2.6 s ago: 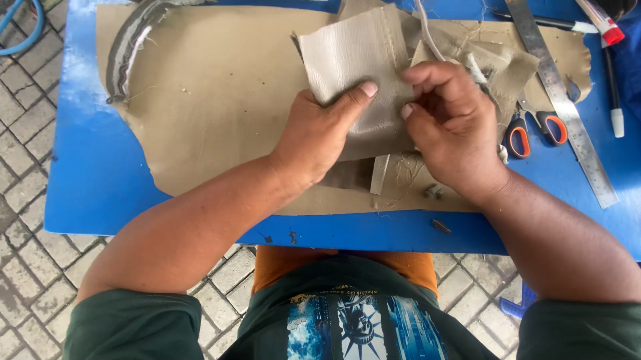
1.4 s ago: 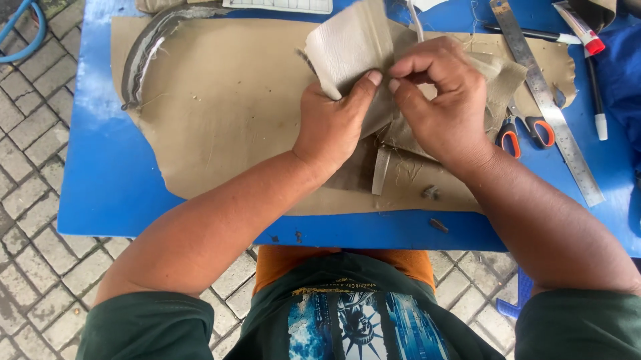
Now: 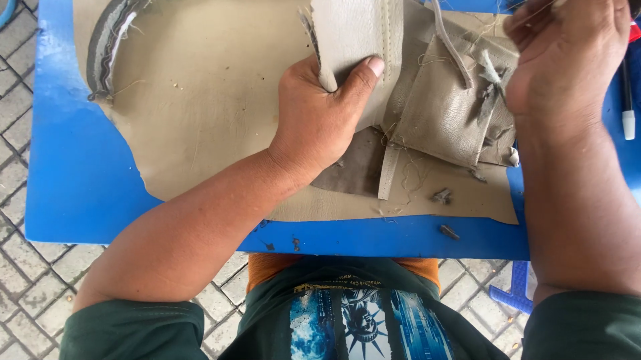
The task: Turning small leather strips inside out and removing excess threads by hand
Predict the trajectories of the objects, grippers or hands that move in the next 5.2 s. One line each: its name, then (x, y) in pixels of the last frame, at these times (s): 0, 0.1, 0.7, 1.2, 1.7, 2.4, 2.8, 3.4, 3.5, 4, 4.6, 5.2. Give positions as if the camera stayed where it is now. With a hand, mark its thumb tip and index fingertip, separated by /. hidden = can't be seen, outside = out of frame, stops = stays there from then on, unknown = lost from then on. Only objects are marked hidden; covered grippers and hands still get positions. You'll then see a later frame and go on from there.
small beige stitched leather panel: (359, 45) (357, 43) (415, 24) (366, 37) (350, 30) (411, 56) (369, 51) hidden hidden hidden hidden hidden
square leather pocket piece with lining and loose threads: (441, 108) (441, 108) (441, 108) (441, 108) (441, 108) (441, 108) (441, 108) (417, 52) (424, 57) (390, 63) (411, 50) (420, 41)
left hand: (373, 64)/(369, 88) (372, 62)/(367, 90) (391, 68)/(349, 48) (376, 71)/(357, 117) (344, 33)/(319, 81) (379, 59)/(369, 46) (322, 14)/(312, 18) outside/(321, 2) outside/(333, 14) (355, 24)/(394, 16) (365, 40)/(366, 13) (387, 57)/(353, 85)
right hand: outside (538, 13)/(514, 15) (462, 49)/(473, 67) (388, 99)/(400, 69) (426, 125)/(428, 122) (455, 35)/(452, 40) (427, 158)/(424, 95) (517, 44)/(490, 19) (548, 27)/(533, 10) (406, 106)/(385, 110) (466, 27)/(483, 14) (483, 9)/outside

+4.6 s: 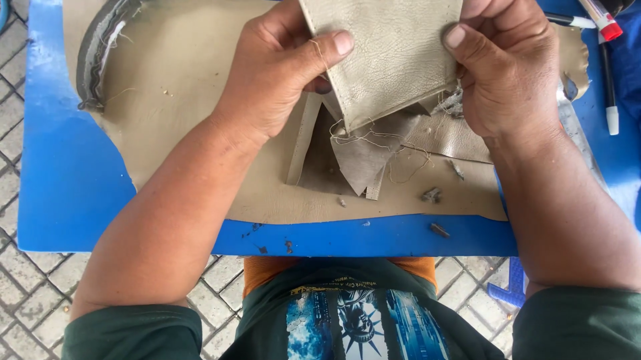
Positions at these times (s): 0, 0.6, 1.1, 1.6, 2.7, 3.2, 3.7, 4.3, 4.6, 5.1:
square leather pocket piece with lining and loose threads: (386, 55) (396, 45) (359, 59) (365, 43) (395, 141) stops
curved beige leather panel with zipper tape: (446, 135) (446, 135) (446, 135) (446, 135) (446, 135) (370, 58) (376, 56) (376, 61) (399, 137) (375, 113)
left hand: (347, 45)/(347, 19) (368, 61)/(339, 89) (320, 4)/(317, 30) (338, 119)/(314, 87) (335, 34)/outside (295, 2)/outside (297, 16)/(294, 2) (295, 36)/(287, 25) (361, 114)/(372, 109) (384, 100)/(384, 95)
right hand: (445, 30)/(461, 17) (462, 12)/(472, 2) (426, 42)/(424, 37) (424, 48)/(446, 40) (369, 175)/(367, 145) (468, 21)/outside (468, 11)/outside (469, 17)/outside (442, 77)/(445, 42) (451, 52)/(486, 31)

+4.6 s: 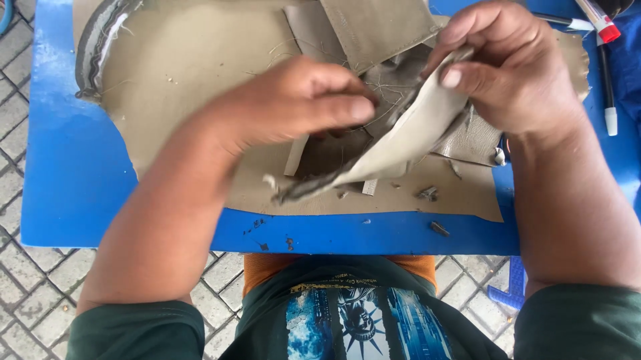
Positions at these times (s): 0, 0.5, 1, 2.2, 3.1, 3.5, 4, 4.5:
curved beige leather panel with zipper tape: (401, 135) (377, 111) (403, 87) (416, 79) (406, 89) (405, 80) (402, 127) (393, 130)
left hand: (363, 111)/(374, 107) (386, 97)/(386, 93) (367, 64)/(370, 64) (437, 205)/(446, 106) (394, 96)/(385, 80) (383, 95)/(369, 44) (390, 96)/(379, 101) (385, 128)/(388, 115)
right hand: (443, 76)/(447, 41) (452, 50)/(487, 30) (442, 53)/(434, 44) (456, 24)/(460, 36) (442, 82)/(450, 58) (432, 72)/(420, 70) (390, 109)/(404, 89) (425, 95)/(409, 94)

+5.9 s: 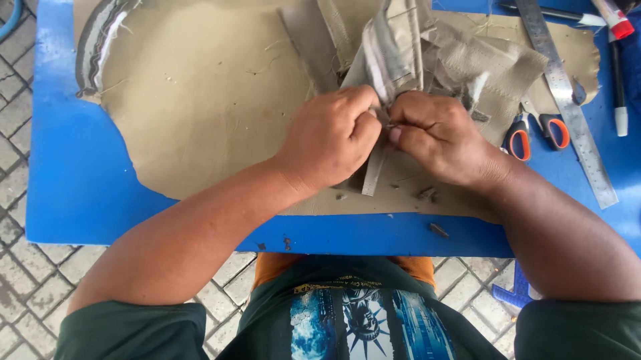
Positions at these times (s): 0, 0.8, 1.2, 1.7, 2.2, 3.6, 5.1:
curved beige leather panel with zipper tape: (389, 80) (389, 82) (383, 135) (396, 149) (417, 109) (392, 133) (400, 143)
left hand: (363, 113)/(366, 119) (386, 142)/(366, 152) (394, 166)/(383, 182) (386, 169)/(380, 173) (388, 134)/(379, 134) (393, 128)/(395, 132) (377, 133)/(358, 162)
right hand: (392, 130)/(391, 138) (374, 158)/(393, 145) (410, 162)/(420, 194) (447, 138)/(446, 180) (396, 172)/(398, 151) (410, 91)/(424, 72) (398, 137)/(405, 115)

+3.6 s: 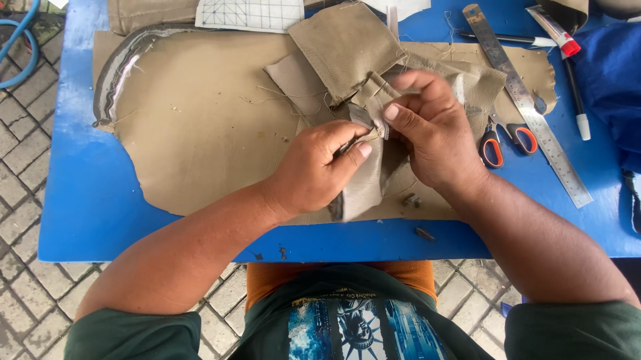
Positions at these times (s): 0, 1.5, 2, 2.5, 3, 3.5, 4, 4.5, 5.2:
curved beige leather panel with zipper tape: (371, 145) (375, 152) (382, 152) (380, 151) (390, 157) (387, 166) (393, 161) (373, 158) (367, 155)
left hand: (369, 140)/(372, 143) (354, 143)/(339, 170) (352, 140)/(333, 170) (352, 143)/(372, 137) (362, 157)/(372, 154) (367, 167)/(380, 104) (377, 160)/(380, 119) (340, 117)/(334, 128) (318, 112)/(322, 111)
right hand: (385, 108)/(396, 92) (373, 147)/(377, 127) (395, 135)/(396, 128) (424, 118)/(406, 129) (407, 110)/(388, 113) (387, 138)/(378, 128) (379, 145)/(385, 134) (397, 156)/(408, 148) (414, 129)/(408, 135)

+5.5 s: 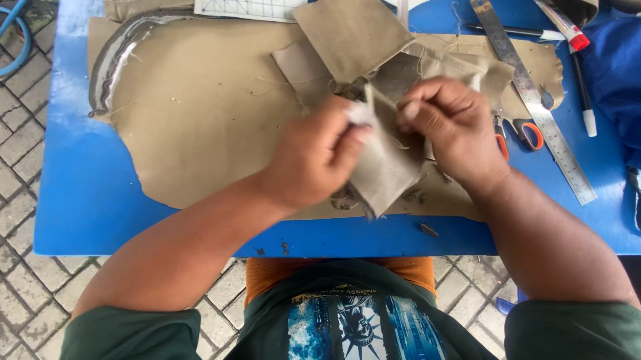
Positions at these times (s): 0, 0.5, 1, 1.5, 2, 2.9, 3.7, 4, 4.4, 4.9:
curved beige leather panel with zipper tape: (386, 150) (409, 93) (386, 78) (371, 77) (374, 81) (371, 89) (372, 71) (369, 66) (374, 72) (385, 67)
left hand: (362, 135)/(356, 122) (352, 172)/(360, 164) (348, 99)/(346, 102) (327, 82)/(330, 97) (337, 87)/(339, 108) (331, 83)/(340, 101) (360, 114)/(352, 108) (353, 112)/(352, 101) (358, 114)/(360, 108) (369, 120)/(361, 116)
right hand: (407, 110)/(405, 109) (390, 119)/(415, 91) (372, 118)/(374, 96) (380, 92)/(377, 96) (348, 107)/(357, 91) (382, 73)/(378, 84) (376, 96)/(370, 99) (381, 99)/(369, 103) (368, 94)/(373, 86) (374, 83)/(377, 80)

